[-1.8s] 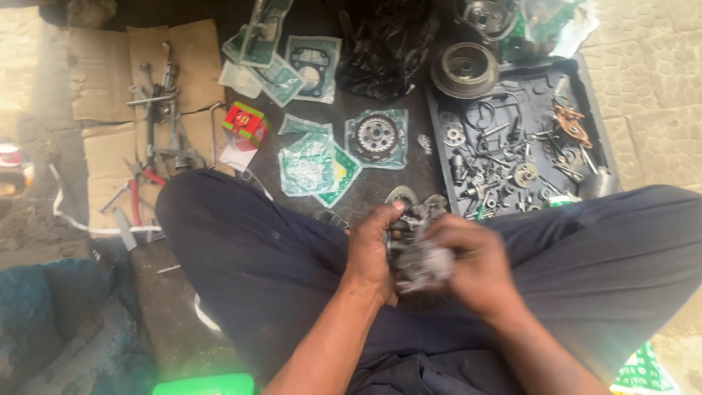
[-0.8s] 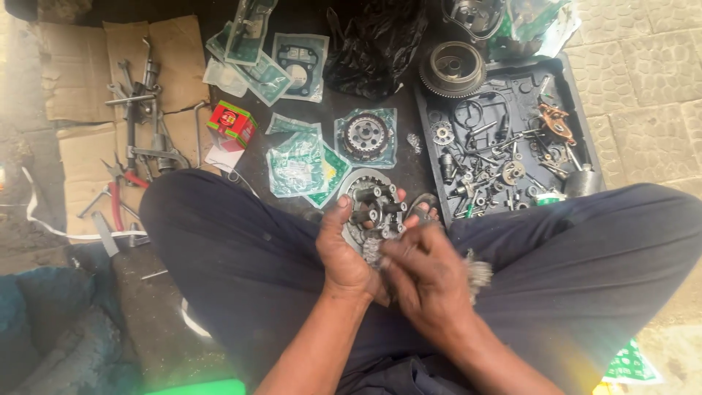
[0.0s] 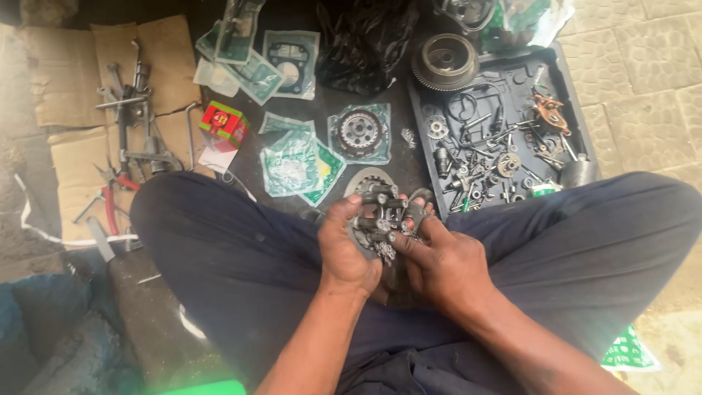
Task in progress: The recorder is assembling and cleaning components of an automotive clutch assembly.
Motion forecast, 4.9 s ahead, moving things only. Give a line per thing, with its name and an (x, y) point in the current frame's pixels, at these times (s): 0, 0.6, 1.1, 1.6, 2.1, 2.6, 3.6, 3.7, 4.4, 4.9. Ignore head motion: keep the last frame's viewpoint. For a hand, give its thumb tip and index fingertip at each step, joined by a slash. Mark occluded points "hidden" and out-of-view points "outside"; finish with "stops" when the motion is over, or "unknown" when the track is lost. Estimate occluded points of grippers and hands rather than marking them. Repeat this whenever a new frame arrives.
silver clutch pressure plate: (376, 217) (373, 223) (381, 231) (397, 214) (395, 245) (388, 237) (416, 237) (438, 230) (365, 206) (373, 195)
grey cotton waste rag: (386, 250) (414, 249) (417, 246) (431, 204) (412, 156) (404, 174) (536, 344) (525, 348) (405, 249) (416, 246)
small green-handled screwdriver: (468, 200) (468, 200) (468, 200) (468, 200) hidden hidden hidden hidden (492, 177) (489, 198)
left hand: (352, 200)/(394, 194) (341, 206)/(375, 196) (346, 207)/(372, 206) (367, 197)/(375, 181) (372, 208)/(400, 200) (362, 214)/(389, 202) (396, 218)/(421, 185) (417, 221)/(421, 168) (395, 227)/(332, 185) (401, 230)/(333, 161)
right hand: (408, 256)/(395, 236) (397, 267)/(397, 237) (431, 260)/(429, 242) (420, 245)/(419, 227) (402, 192)/(408, 184) (404, 170)/(408, 168) (651, 390)/(626, 358) (681, 392)/(654, 363) (491, 182)/(492, 183) (487, 205)/(492, 205)

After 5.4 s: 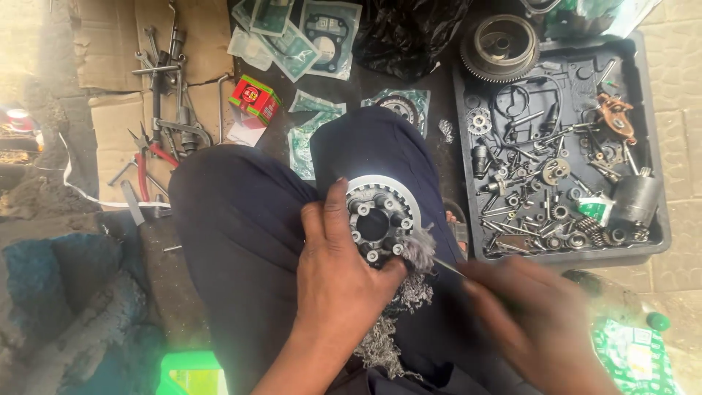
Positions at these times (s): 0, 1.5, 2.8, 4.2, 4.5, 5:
silver clutch pressure plate: (376, 223) (386, 220) (360, 302) (343, 318) stops
grey cotton waste rag: (397, 302) (383, 323) (371, 366) (365, 355) (359, 356) (359, 354)
small green-handled screwdriver: (466, 276) (442, 221) (402, 304) (394, 312) (362, 308) (364, 294)
left hand: (396, 261)/(337, 182) (405, 256)/(365, 181) (367, 288)/(349, 269) (335, 296)/(343, 272) (329, 297)/(342, 271) (323, 293)/(336, 264)
right hand: (476, 288)/(471, 266) (435, 232)/(434, 214) (404, 317)/(396, 291) (398, 325)/(385, 304) (377, 330)/(361, 310) (385, 327)/(373, 292)

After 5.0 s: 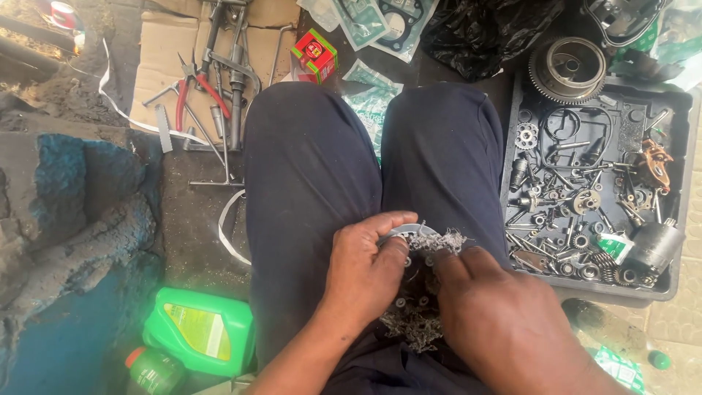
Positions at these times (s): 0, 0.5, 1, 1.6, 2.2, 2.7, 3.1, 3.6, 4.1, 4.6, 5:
silver clutch pressure plate: (411, 266) (412, 268) (415, 267) (411, 265) (407, 258) (417, 266) (420, 268) (420, 264) (423, 249) (419, 199) (426, 200)
grey cotton waste rag: (420, 305) (421, 306) (424, 306) (419, 304) (409, 309) (425, 302) (424, 310) (433, 304) (434, 297) (425, 286) (428, 285)
small green-handled screwdriver: (432, 252) (436, 256) (439, 260) (437, 257) (441, 256) (444, 255) (456, 258) (466, 275) (477, 292) (487, 310) hidden
left hand: (397, 240)/(412, 218) (414, 249)/(422, 224) (414, 243)/(421, 223) (412, 241)/(417, 221) (406, 234)/(413, 217) (409, 233)/(416, 216) (411, 235)/(420, 221) (407, 234)/(411, 217) (417, 221)/(418, 207) (405, 177)/(407, 164) (414, 180)/(417, 169)
right hand: (450, 287)/(443, 252) (452, 291)/(442, 258) (453, 287)/(445, 264) (453, 292)/(450, 267) (435, 278)/(431, 258) (463, 281)/(454, 260) (453, 284)/(447, 260) (470, 308)/(464, 286) (470, 316)/(458, 284) (501, 322)/(489, 293) (449, 275)/(450, 258)

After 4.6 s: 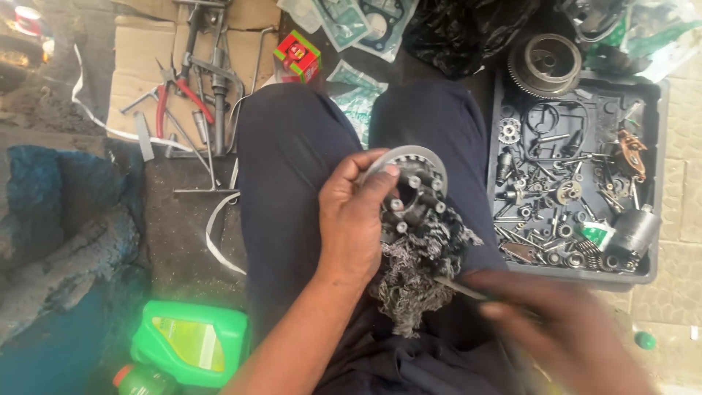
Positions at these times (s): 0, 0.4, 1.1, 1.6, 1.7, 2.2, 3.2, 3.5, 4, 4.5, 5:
silver clutch pressure plate: (408, 190) (415, 190) (430, 196) (427, 196) (426, 192) (422, 194) (415, 201) (412, 193) (407, 185) stops
grey cotton waste rag: (417, 274) (420, 273) (419, 278) (419, 286) (417, 284) (413, 286) (430, 260) (441, 266) (413, 278) (408, 292) (411, 267)
small green-handled screwdriver: (477, 295) hidden hidden (475, 266) hidden hidden hidden (524, 236) (445, 265) (464, 258) (482, 252)
left hand: (394, 169)/(395, 156) (402, 171)/(404, 161) (404, 182)/(417, 164) (379, 169)/(411, 158) (379, 164)/(410, 158) (380, 169)/(406, 157) (392, 164)/(393, 168) (394, 163)/(401, 159) (382, 170)/(384, 163) (403, 180)/(400, 159) (417, 216)/(393, 162)
right hand: (491, 306)/(478, 279) (439, 263)/(439, 247) (434, 261)/(430, 247) (455, 261)/(456, 246) (453, 251)/(453, 238) (426, 258)/(424, 248) (494, 232)/(487, 222) (527, 241)/(520, 228) (455, 280)/(449, 259) (466, 290)/(467, 277) (459, 219)/(460, 208)

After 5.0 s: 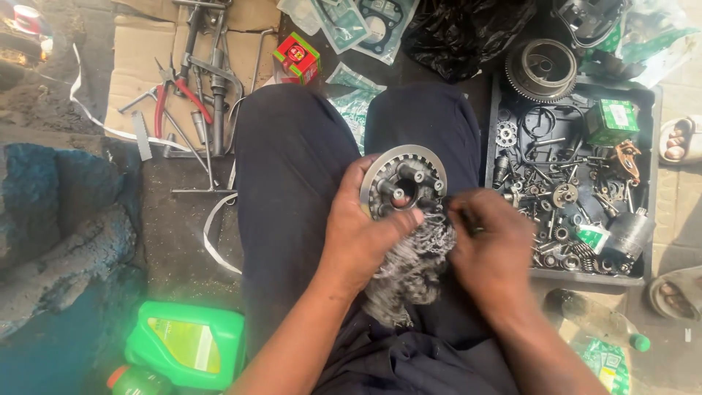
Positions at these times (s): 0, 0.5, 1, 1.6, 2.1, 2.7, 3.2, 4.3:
silver clutch pressure plate: (404, 189) (405, 194) (410, 199) stops
grey cotton waste rag: (408, 267) (420, 269) (416, 283) (420, 276) (412, 278) (409, 278) (413, 279) (415, 267)
small green-handled screwdriver: (478, 252) (495, 246) (460, 233) (462, 225) (451, 242) (440, 261) hidden (439, 283)
left hand: (414, 215)/(390, 161) (429, 227)/(374, 148) (431, 229)/(379, 157) (435, 225)/(374, 153) (426, 194)/(401, 185) (423, 197)/(402, 176) (429, 205)/(406, 186) (416, 202)/(395, 185)
right hand: (455, 219)/(456, 207) (509, 278)/(497, 237) (452, 255)/(450, 230) (463, 243)/(461, 223) (447, 259)/(445, 240) (461, 273)/(455, 260) (452, 262)/(450, 243) (429, 282)/(430, 270)

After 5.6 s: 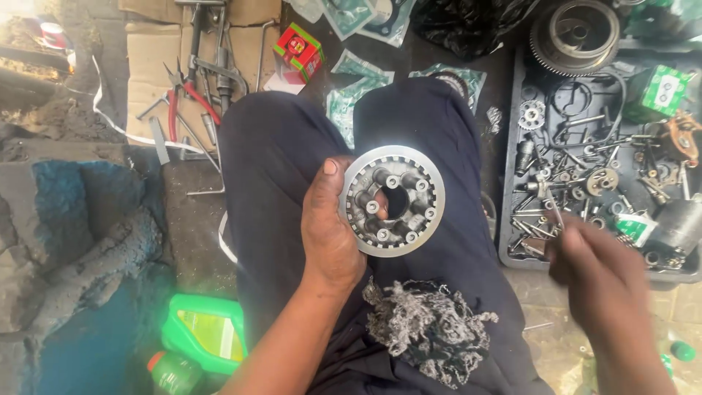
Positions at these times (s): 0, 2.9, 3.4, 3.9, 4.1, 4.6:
silver clutch pressure plate: (392, 201) (432, 101) (440, 96) (447, 91) (447, 91) (447, 113)
right hand: (567, 246)/(554, 248) (425, 132)/(428, 90) (420, 124)/(438, 84) (501, 122)/(500, 116) (489, 115)/(485, 114) (461, 110)/(469, 104)

